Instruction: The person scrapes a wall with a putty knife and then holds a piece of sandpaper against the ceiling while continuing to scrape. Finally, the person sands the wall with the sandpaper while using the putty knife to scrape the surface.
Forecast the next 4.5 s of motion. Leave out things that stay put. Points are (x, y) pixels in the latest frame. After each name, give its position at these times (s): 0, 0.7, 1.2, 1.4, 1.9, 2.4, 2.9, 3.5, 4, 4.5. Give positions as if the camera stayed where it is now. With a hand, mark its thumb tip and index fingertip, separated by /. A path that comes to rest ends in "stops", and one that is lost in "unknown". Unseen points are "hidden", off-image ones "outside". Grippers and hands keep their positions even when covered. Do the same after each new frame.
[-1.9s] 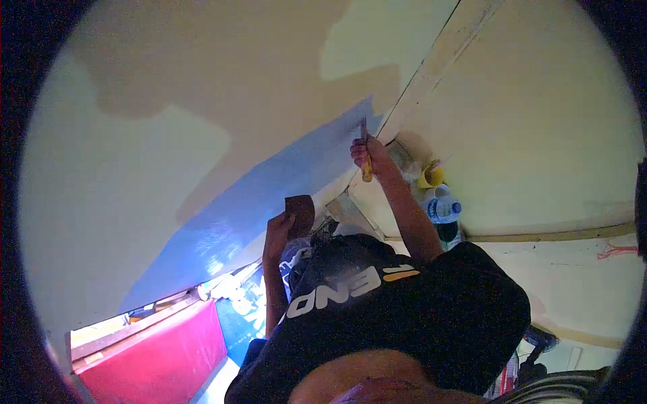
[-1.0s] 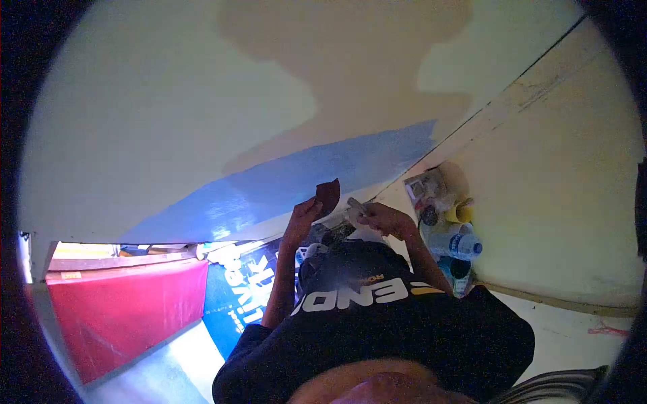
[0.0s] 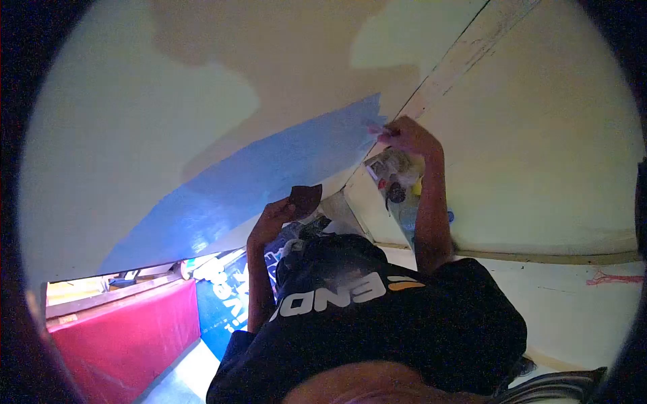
putty knife with yellow handle: (384, 131) (369, 103) (370, 102) (362, 103) (358, 108) (368, 125) (361, 134) (367, 115) (359, 119) (361, 116)
dark red sandpaper sheet: (304, 200) (292, 202) (297, 189) (303, 191) (299, 192) (293, 198) (297, 200) (290, 193) (287, 190) (293, 187)
left hand: (293, 207)/(299, 201) (282, 208)/(288, 206) (288, 194)/(294, 195) (291, 198)/(295, 200) (288, 199)/(293, 197) (282, 206)/(288, 200) (285, 205)/(291, 199) (277, 198)/(283, 194) (277, 195)/(282, 191) (282, 191)/(289, 187)
right hand: (380, 141)/(381, 138) (368, 115)/(380, 115) (370, 113)/(374, 113) (360, 113)/(362, 112) (354, 115)/(357, 123) (369, 122)/(365, 126) (359, 141)/(363, 131) (366, 117)/(369, 115) (360, 120)/(367, 120) (363, 120)/(357, 117)

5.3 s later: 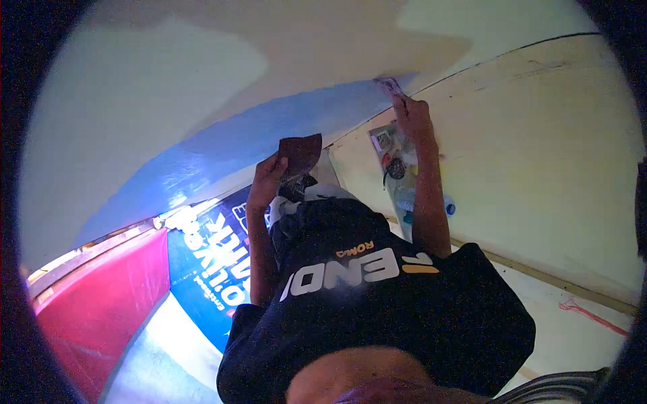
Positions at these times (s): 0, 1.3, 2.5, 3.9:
putty knife with yellow handle: (396, 93) (358, 134) (392, 105) (404, 104)
dark red sandpaper sheet: (299, 155) (303, 151) (288, 163) (301, 150)
left hand: (288, 158)/(294, 151) (291, 151)/(297, 148) (279, 162)/(283, 159) (293, 149)/(293, 148)
right hand: (393, 99)/(391, 96) (351, 138)/(344, 127) (378, 106)/(396, 99) (387, 104)/(402, 97)

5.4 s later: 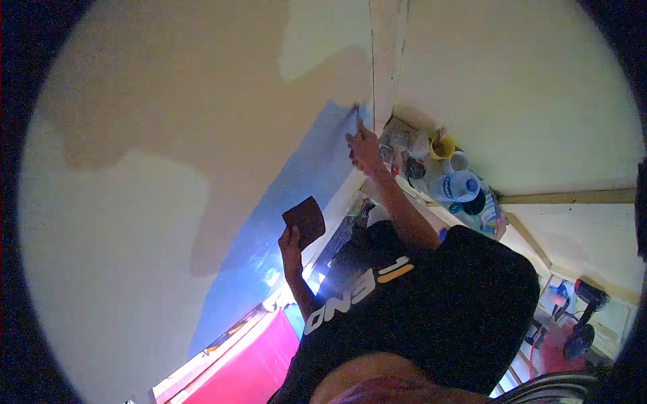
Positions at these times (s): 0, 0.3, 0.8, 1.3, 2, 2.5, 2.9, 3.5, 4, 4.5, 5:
dark red sandpaper sheet: (304, 222) (305, 219) (313, 209) (321, 197) (316, 196) (316, 199) (315, 199) (317, 203) (316, 213) (313, 222) (319, 222)
left hand: (296, 226)/(300, 222) (296, 224)/(301, 221) (305, 213)/(308, 211) (313, 199)/(315, 198) (308, 199)/(311, 202) (306, 200)/(310, 202) (306, 204)/(310, 203) (308, 207)/(312, 205) (308, 218)/(313, 217) (306, 226)/(310, 222) (310, 228)/(315, 223)
right hand: (349, 132)/(353, 129) (351, 127)/(353, 128) (348, 136)/(356, 116) (346, 136)/(351, 128) (349, 128)/(358, 113) (346, 135)/(349, 128) (349, 131)/(355, 121) (353, 136)/(358, 121) (352, 134)/(356, 133) (351, 132)/(355, 130) (347, 151)/(351, 149)

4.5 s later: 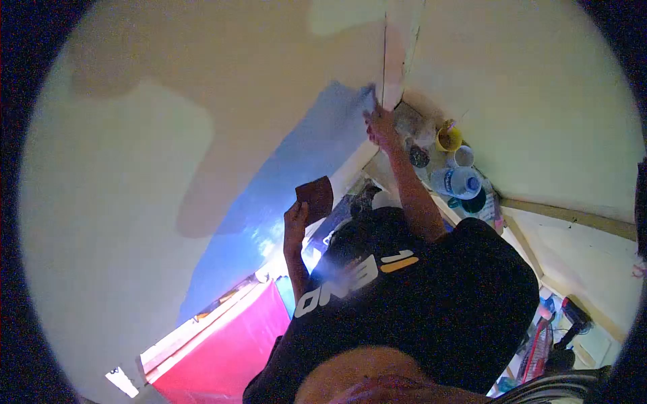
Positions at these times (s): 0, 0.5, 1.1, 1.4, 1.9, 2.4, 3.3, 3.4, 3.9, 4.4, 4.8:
putty knife with yellow handle: (375, 106) (367, 115) (355, 186) (352, 188) (378, 116) (360, 115) (358, 107) (352, 114) (360, 107) (367, 104) (370, 150)
dark red sandpaper sheet: (314, 200) (320, 200) (314, 195) (319, 186) (319, 188) (323, 195) (323, 195) (323, 195) (325, 193) (323, 193) (341, 161)
left hand: (306, 203)/(311, 199) (310, 205)/(316, 201) (306, 201)/(312, 194) (311, 195)/(316, 188) (312, 194)/(316, 191) (317, 202)/(318, 199) (315, 200)/(317, 196) (315, 201)/(317, 197) (317, 199)/(319, 195) (317, 200)/(318, 195) (333, 170)/(332, 169)
right hand: (362, 113)/(367, 112) (356, 131)/(360, 130) (365, 198)/(373, 200) (364, 199)/(373, 200) (384, 122)/(374, 124) (357, 129)/(364, 106) (343, 123)/(358, 99) (341, 122)/(358, 97) (348, 116)/(364, 96) (350, 115)/(366, 97) (363, 130)/(354, 129)

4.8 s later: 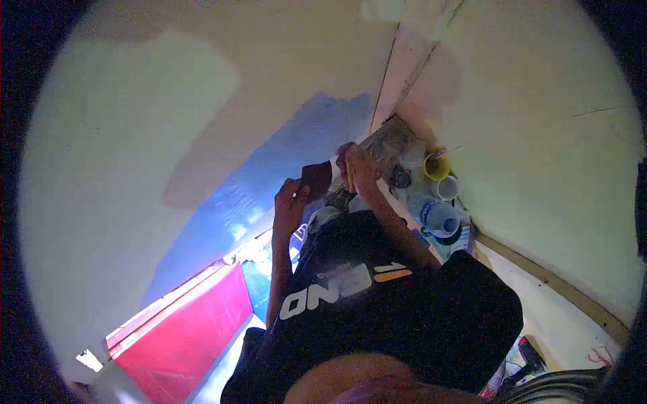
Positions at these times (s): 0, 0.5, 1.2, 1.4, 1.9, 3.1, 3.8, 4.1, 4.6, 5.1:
putty knife with yellow handle: (349, 172) (351, 158) (349, 169) (327, 167) (316, 129) (324, 135) (330, 124) (327, 125) (335, 123) (341, 121)
dark red sandpaper sheet: (316, 180) (340, 173) (332, 163) (358, 160) (362, 166) (369, 165) (373, 149) (368, 151) (382, 152) (382, 154)
left hand: (306, 189)/(305, 186) (327, 163)/(323, 161) (359, 188)/(356, 190) (337, 183)/(337, 187) (320, 150)/(318, 138) (331, 149)/(323, 133) (332, 145)/(325, 126) (329, 149)/(322, 129) (343, 143)/(334, 122) (344, 142)/(338, 124)
right hand: (346, 150)/(337, 145) (356, 163)/(353, 165) (359, 167)/(358, 163) (374, 160)/(373, 161) (375, 168)/(374, 165) (374, 164)/(385, 144) (373, 148)/(377, 139) (369, 151)/(379, 142) (382, 150)/(386, 141) (386, 154)/(391, 143)

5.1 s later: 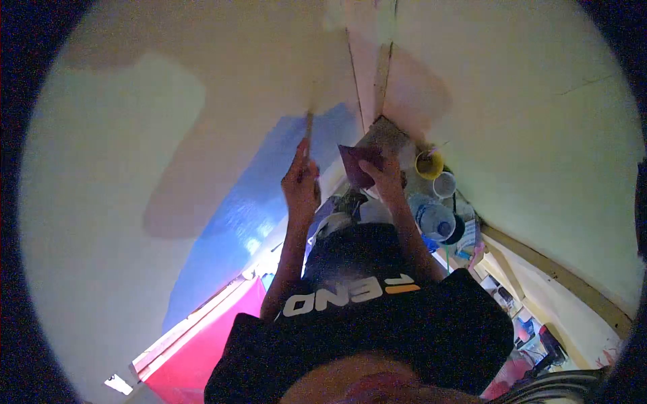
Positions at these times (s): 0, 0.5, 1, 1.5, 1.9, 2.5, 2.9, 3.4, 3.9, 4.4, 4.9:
putty knife with yellow handle: (307, 141) (312, 140) (314, 138) (317, 138) (312, 141) (320, 136) (314, 137) (312, 140) (317, 139) (316, 138) (320, 135)
left hand: (314, 163)/(306, 144) (318, 162)/(308, 145) (319, 164)/(310, 143) (320, 158)/(312, 142) (318, 159)/(312, 144) (324, 156)/(319, 141) (320, 155)/(315, 142) (320, 154)/(315, 140) (321, 152)/(319, 139) (320, 151)/(319, 139) (323, 147)/(324, 136)
right hand: (363, 165)/(368, 151) (370, 164)/(369, 150) (368, 168)/(366, 154) (368, 168)/(370, 154) (372, 170)/(371, 158) (373, 170)/(370, 156) (378, 169)/(378, 156) (382, 170)/(381, 158) (379, 169)/(379, 156) (380, 168)/(380, 154) (380, 172)/(380, 160)

